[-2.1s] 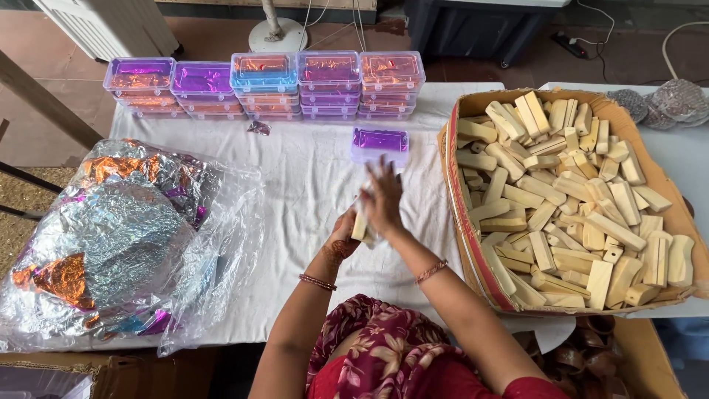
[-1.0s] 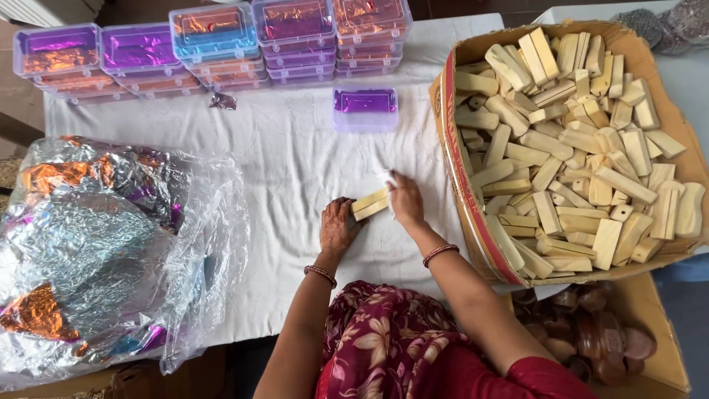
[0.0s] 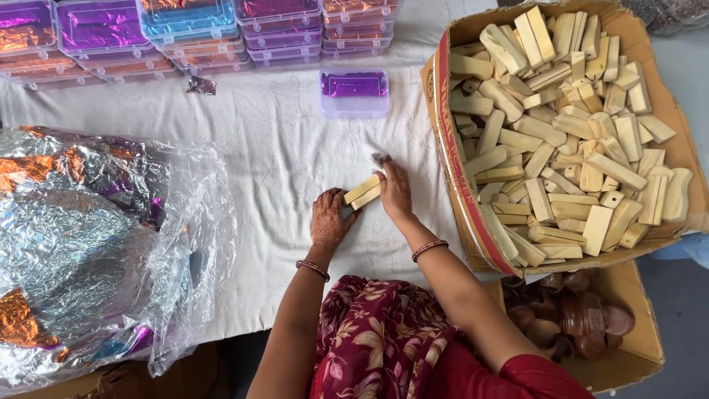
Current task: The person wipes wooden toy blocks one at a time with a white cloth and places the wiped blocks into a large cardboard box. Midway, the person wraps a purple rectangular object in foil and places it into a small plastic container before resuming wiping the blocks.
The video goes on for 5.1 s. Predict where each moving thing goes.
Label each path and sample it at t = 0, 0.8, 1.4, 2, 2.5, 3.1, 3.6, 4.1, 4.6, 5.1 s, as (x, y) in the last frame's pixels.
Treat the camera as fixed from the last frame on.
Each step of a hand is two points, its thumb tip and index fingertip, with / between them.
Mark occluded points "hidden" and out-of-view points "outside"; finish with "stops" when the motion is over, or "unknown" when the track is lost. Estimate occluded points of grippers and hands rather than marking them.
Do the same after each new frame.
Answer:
white cloth: (377, 163) (366, 177) (375, 160) (385, 157) (385, 156) (375, 158) (348, 188) (360, 186) (364, 169) (353, 161)
pale wooden block: (361, 188) (349, 193) (360, 189) (363, 187) (362, 186) (356, 190) (370, 177) (362, 180) (353, 183) (347, 191)
pale wooden block: (366, 197) (354, 201) (365, 196) (368, 196) (367, 194) (360, 199) (380, 181) (369, 187) (358, 194) (355, 196)
left hand: (359, 211)/(342, 192) (357, 207)/(338, 186) (359, 209)/(342, 189) (361, 210)/(344, 189) (359, 209)/(342, 189) (358, 209)/(342, 189) (347, 207)/(339, 202) (354, 216)/(334, 193) (345, 185)/(346, 177) (334, 192)/(341, 187)
right hand: (369, 173)/(368, 157) (357, 200)/(350, 172) (373, 177)/(376, 161) (378, 164)/(377, 158) (376, 167)/(379, 150) (376, 175)/(368, 155) (344, 199)/(340, 199) (346, 215)/(341, 192) (369, 179)/(361, 168) (360, 176)/(355, 165)

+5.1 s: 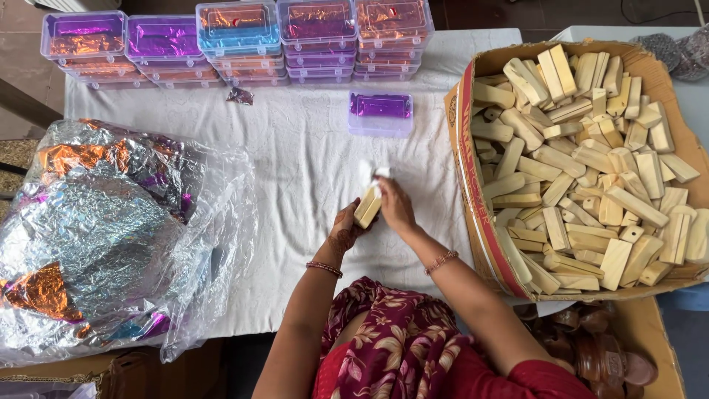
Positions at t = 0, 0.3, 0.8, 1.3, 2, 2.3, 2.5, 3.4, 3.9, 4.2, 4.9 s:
white cloth: (374, 174) (376, 185) (375, 184) (377, 183) (368, 186) (369, 185) (372, 181) (356, 192) (364, 193) (357, 188) (398, 166)
pale wooden block: (366, 204) (363, 212) (360, 213) (359, 213) (357, 213) (357, 213) (359, 210) (366, 169) (371, 170) (371, 176) (370, 203)
pale wooden block: (372, 209) (369, 218) (367, 220) (366, 220) (364, 218) (364, 219) (367, 215) hidden hidden (373, 230) (373, 230)
left hand: (353, 204)/(360, 200) (354, 204)/(365, 206) (352, 203)/(365, 205) (338, 196)/(362, 205) (333, 197)/(364, 202) (332, 195)/(362, 204) (332, 194)/(368, 202) (345, 194)/(357, 190) (340, 189)/(354, 185) (346, 191)/(360, 185) (359, 199)/(369, 194)
right hand: (380, 189)/(376, 179) (366, 198)/(371, 184) (361, 203)/(364, 180) (361, 201)/(370, 175) (367, 197)/(360, 191) (359, 202)/(359, 183) (377, 194)/(369, 183) (355, 212)/(351, 197) (349, 215)/(349, 190) (367, 201)/(361, 183) (392, 183)/(391, 160)

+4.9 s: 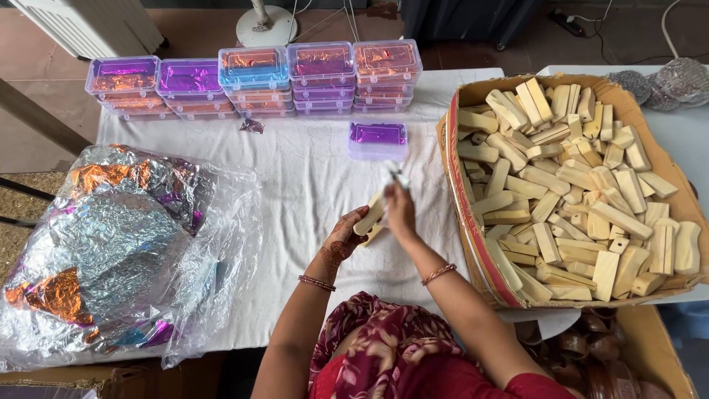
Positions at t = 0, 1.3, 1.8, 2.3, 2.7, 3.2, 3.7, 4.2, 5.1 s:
white cloth: (393, 177) (399, 205) (387, 184) (354, 208) (358, 212) (360, 215) (380, 185) stops
pale wooden block: (369, 215) (351, 203) (351, 203) (351, 203) (351, 203) (351, 203) (351, 203) (351, 203) (356, 197)
pale wooden block: (373, 234) (377, 231) (365, 214) (365, 195) (363, 194) (363, 200) (364, 223) (357, 215) (375, 219)
left hand: (359, 211)/(368, 208) (380, 237)/(366, 201) (360, 203)/(367, 197) (354, 199)/(365, 198) (350, 203)/(363, 198) (352, 202)/(368, 201) (351, 204)/(359, 197) (359, 208)/(363, 207) (365, 210)/(367, 201)
right hand: (387, 193)/(387, 173) (405, 225)/(396, 208) (390, 203)/(385, 191) (350, 236)/(348, 216) (360, 233)/(355, 218) (353, 233)/(351, 216) (369, 208)/(368, 189) (385, 201)/(382, 183) (379, 194)/(378, 183)

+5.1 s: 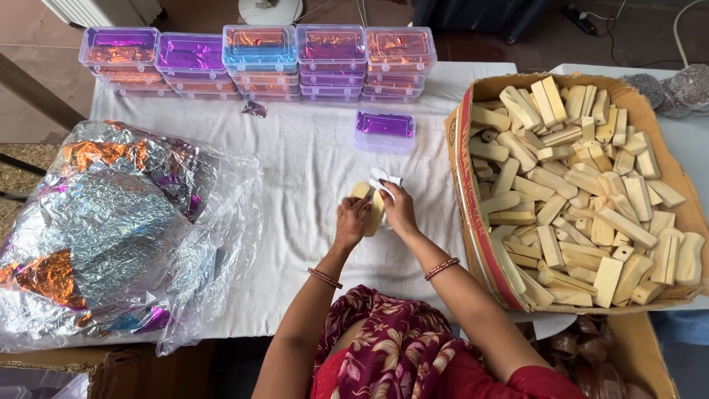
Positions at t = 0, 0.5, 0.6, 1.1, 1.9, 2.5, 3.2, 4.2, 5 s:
white cloth: (384, 181) (370, 189) (395, 168) (400, 176) (399, 168) (359, 202) (385, 178) (354, 208) (373, 227)
pale wooden block: (359, 195) (361, 210) (368, 201) (364, 203) (372, 213) (370, 214) (367, 216) (360, 193) (342, 211)
left hand: (367, 207)/(369, 199) (352, 200)/(363, 198) (349, 201)/(366, 201) (359, 201)/(365, 190) (361, 202)/(372, 197) (348, 203)/(362, 202) (363, 204)/(373, 200) (340, 206)/(353, 202) (329, 205)/(339, 194)
right hand: (382, 192)/(382, 182) (367, 205)/(365, 192) (389, 183)/(391, 169) (393, 193)/(390, 183) (391, 190)/(387, 172) (355, 232)/(354, 203) (380, 195)/(376, 178) (356, 227)/(350, 204) (375, 212)/(367, 208)

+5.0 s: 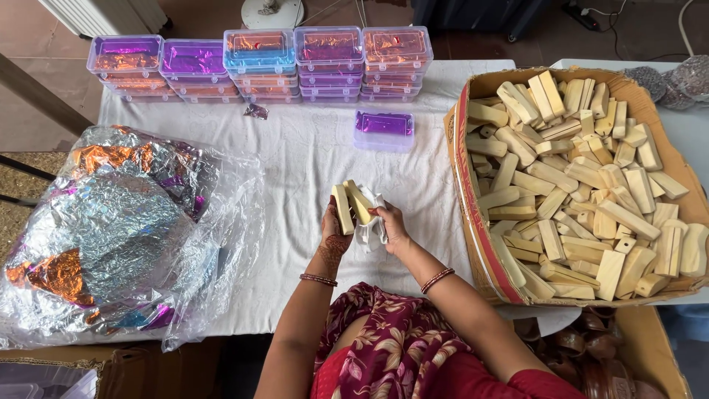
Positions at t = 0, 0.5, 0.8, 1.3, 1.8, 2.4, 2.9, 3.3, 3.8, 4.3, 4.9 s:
white cloth: (373, 225) (389, 198) (384, 177) (375, 196) (361, 196) (384, 198) (384, 193) (369, 199) (371, 197) (371, 204) (387, 195)
pale wooden block: (342, 209) (352, 214) (358, 220) (350, 205) (357, 206) (365, 206) (364, 205) (361, 207) (357, 210) (357, 209) (367, 202)
pale wooden block: (359, 203) (376, 215) (373, 221) (362, 192) (366, 198) (371, 206) (358, 198) hidden hidden hidden (361, 190)
left hand: (330, 204)/(340, 193) (346, 199)/(363, 202) (354, 203)/(370, 202) (336, 191)/(355, 186) (348, 198)/(363, 191) (366, 204)/(353, 183) (368, 220)/(353, 202) (369, 225)/(346, 196) (363, 225)/(351, 209) (366, 224)/(350, 208) (366, 219)/(350, 197)
right hand: (375, 209)/(368, 206) (389, 195)/(385, 185) (384, 194)/(381, 169) (364, 215)/(375, 187) (351, 220)/(357, 184) (396, 214)/(383, 200) (391, 206)/(378, 198) (369, 217)/(363, 199) (361, 214)/(353, 197) (364, 211)/(361, 191) (383, 190)/(386, 177)

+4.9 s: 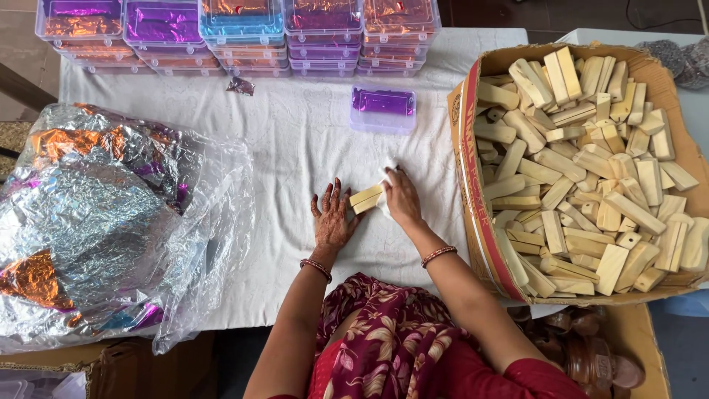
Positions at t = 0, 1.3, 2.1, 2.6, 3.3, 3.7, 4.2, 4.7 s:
white cloth: (388, 186) (373, 188) (385, 167) (390, 171) (376, 184) (363, 188) (370, 190) (380, 177)
pale wooden block: (366, 194) hidden (364, 196) (366, 195) hidden hidden (356, 207) (357, 201)
left hand: (364, 213)/(348, 189) (355, 211)/(348, 186) (366, 214)/(352, 189) (365, 214)/(351, 190) (365, 206)/(363, 170) (354, 192)/(365, 190) (349, 200)/(357, 201) (345, 196)/(353, 190)
right hand: (384, 181)/(387, 167) (349, 213)/(346, 193) (370, 186)/(379, 161) (374, 184)/(379, 165) (373, 213)/(369, 195) (357, 214)/(350, 203) (354, 218)/(353, 190) (358, 202)/(360, 175)

